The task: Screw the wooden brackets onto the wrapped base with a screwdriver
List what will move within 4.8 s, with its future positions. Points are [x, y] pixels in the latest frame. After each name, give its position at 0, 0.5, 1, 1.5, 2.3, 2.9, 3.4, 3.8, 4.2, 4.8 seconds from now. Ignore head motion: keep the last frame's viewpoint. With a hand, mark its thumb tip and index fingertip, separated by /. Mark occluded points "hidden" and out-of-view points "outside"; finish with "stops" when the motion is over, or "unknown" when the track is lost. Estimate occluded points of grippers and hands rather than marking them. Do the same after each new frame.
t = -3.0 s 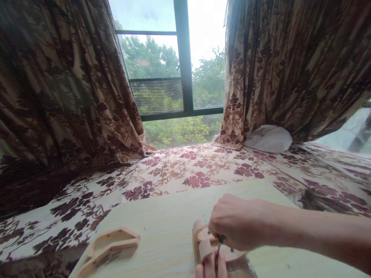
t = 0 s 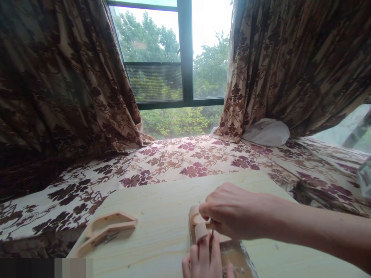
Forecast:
small black-handled screwdriver: [213, 225] [218, 223] [217, 218] [216, 220] [216, 223] [211, 225] [214, 224] [216, 221] [215, 221] [213, 220]
right hand: [218, 222]/[218, 224] [227, 218]/[229, 221] [223, 219]/[224, 218] [222, 220]/[226, 219] [222, 217]/[225, 221] [215, 221]/[219, 225] [219, 224]/[222, 226] [223, 218]/[217, 216] [221, 220]/[224, 220] [217, 224]/[217, 220]

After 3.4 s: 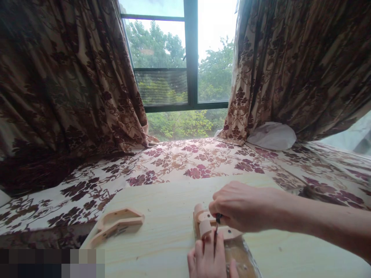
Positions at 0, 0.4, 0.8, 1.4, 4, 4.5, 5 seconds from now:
right hand: [222, 219]/[225, 221] [226, 214]/[220, 212] [225, 216]/[227, 216] [220, 218]/[220, 216] [218, 215]/[223, 218] [217, 213]/[224, 217] [220, 214]/[223, 217]

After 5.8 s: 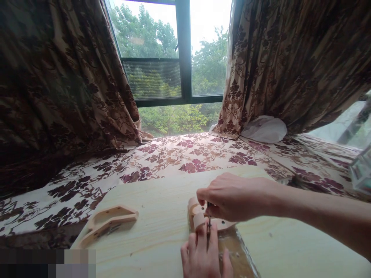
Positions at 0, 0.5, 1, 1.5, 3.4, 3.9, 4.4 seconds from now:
small black-handled screwdriver: [209, 212] [208, 203] [208, 198] [208, 195] [213, 196] [212, 198] [212, 201]
left hand: [215, 246]/[213, 224] [208, 236]/[209, 221] [212, 217]/[210, 208] [211, 215]/[202, 202] unknown
right hand: [209, 207]/[210, 209] [204, 190]/[205, 193] [199, 193]/[203, 193] [201, 187]/[204, 189] [208, 187]/[212, 190] [205, 187]/[211, 191] [205, 192]/[211, 194]

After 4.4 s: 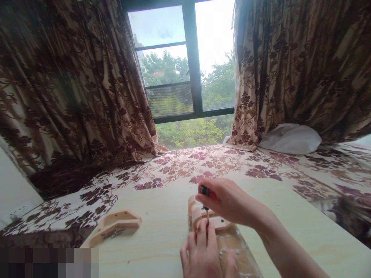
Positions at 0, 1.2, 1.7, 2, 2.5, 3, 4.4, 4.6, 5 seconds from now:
left hand: [217, 253]/[210, 222] [228, 249]/[212, 223] [218, 256]/[211, 224] [218, 256]/[211, 223] [218, 255]/[212, 223] [217, 257]/[211, 223] [220, 254]/[213, 224] [219, 256]/[213, 224] [219, 258]/[213, 224]
right hand: [199, 196]/[206, 199] [201, 192]/[207, 197] [198, 192]/[204, 197] [201, 198]/[203, 201] [201, 191]/[207, 196] [200, 192]/[207, 197] [203, 188]/[206, 190] stops

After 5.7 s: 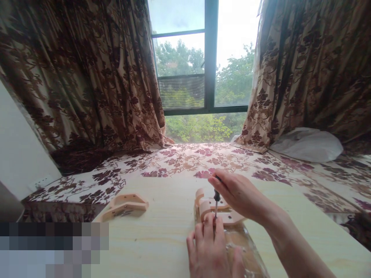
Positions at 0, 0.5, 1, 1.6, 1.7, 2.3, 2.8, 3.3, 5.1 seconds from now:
small black-handled screwdriver: [217, 197] [218, 196] [216, 197] [216, 206] [218, 209] [223, 207] [217, 201] [219, 204] [217, 207]
left hand: [223, 249]/[220, 218] [223, 249]/[220, 218] [223, 246]/[220, 218] [223, 251]/[220, 221] [222, 257]/[220, 225] [225, 257]/[224, 227] [224, 258]/[225, 229] [226, 260]/[222, 227] [220, 260]/[221, 227]
right hand: [211, 179]/[218, 189] [211, 178]/[217, 187] [209, 179]/[214, 187] [206, 188]/[218, 198] [208, 191]/[221, 202] [218, 187]/[227, 198] [212, 202]/[213, 198] [223, 211]/[216, 199] [219, 197]/[219, 203]

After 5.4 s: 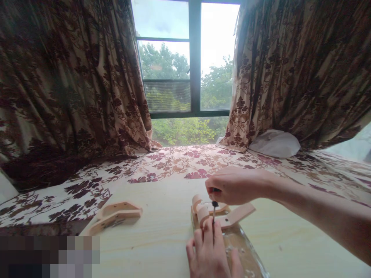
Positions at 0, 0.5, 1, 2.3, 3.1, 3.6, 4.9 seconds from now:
right hand: [215, 193]/[216, 198] [219, 202]/[214, 201] [218, 201]/[215, 199] [219, 197]/[215, 201] [211, 191]/[215, 195] [208, 191]/[210, 195] [214, 197]/[212, 200]

